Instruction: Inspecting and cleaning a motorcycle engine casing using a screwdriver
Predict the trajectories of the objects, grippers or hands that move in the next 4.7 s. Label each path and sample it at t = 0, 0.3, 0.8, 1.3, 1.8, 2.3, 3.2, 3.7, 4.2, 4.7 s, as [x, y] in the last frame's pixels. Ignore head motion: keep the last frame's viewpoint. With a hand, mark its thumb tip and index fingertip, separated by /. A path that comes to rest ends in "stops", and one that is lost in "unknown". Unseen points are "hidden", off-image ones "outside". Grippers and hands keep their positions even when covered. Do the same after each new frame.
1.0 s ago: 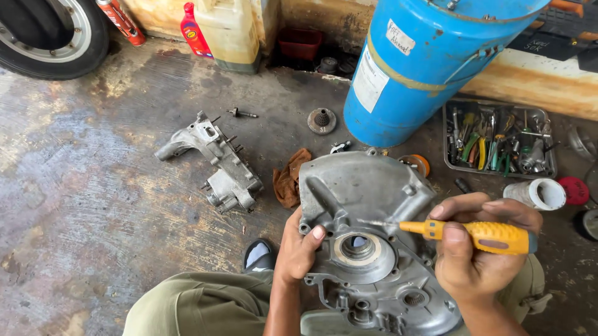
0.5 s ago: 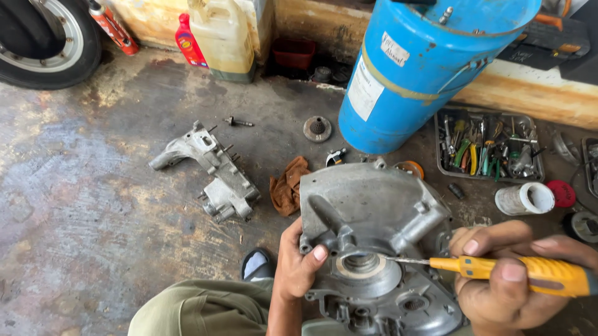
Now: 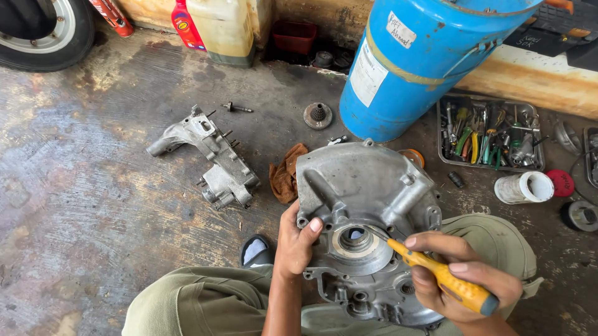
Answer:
large grey metal engine casing: [369, 233] [369, 235] [368, 234] [366, 232] [366, 232] [365, 231] [363, 231] [363, 230] [360, 229] [274, 185]
yellow-handled screwdriver: [437, 271] [431, 263] [415, 240] [448, 259] [430, 242] [427, 233] [418, 242] [412, 241] [434, 238] [368, 171]
left hand: [321, 223]/[326, 203] [320, 222]/[326, 204] [317, 217]/[321, 199] [317, 212]/[324, 201] [317, 210]/[323, 202] [315, 206]/[323, 199] [318, 205]/[325, 202] [318, 204]/[324, 202] [312, 201]/[320, 200] [281, 190]/[263, 184]
right hand: [422, 276]/[466, 269] [408, 259]/[460, 257] [394, 246]/[422, 224] [427, 257]/[476, 251] [411, 243]/[446, 233] [398, 233]/[423, 216] [382, 221]/[384, 220] [377, 223]/[380, 222] [390, 225]/[391, 220] [368, 192]/[372, 182]

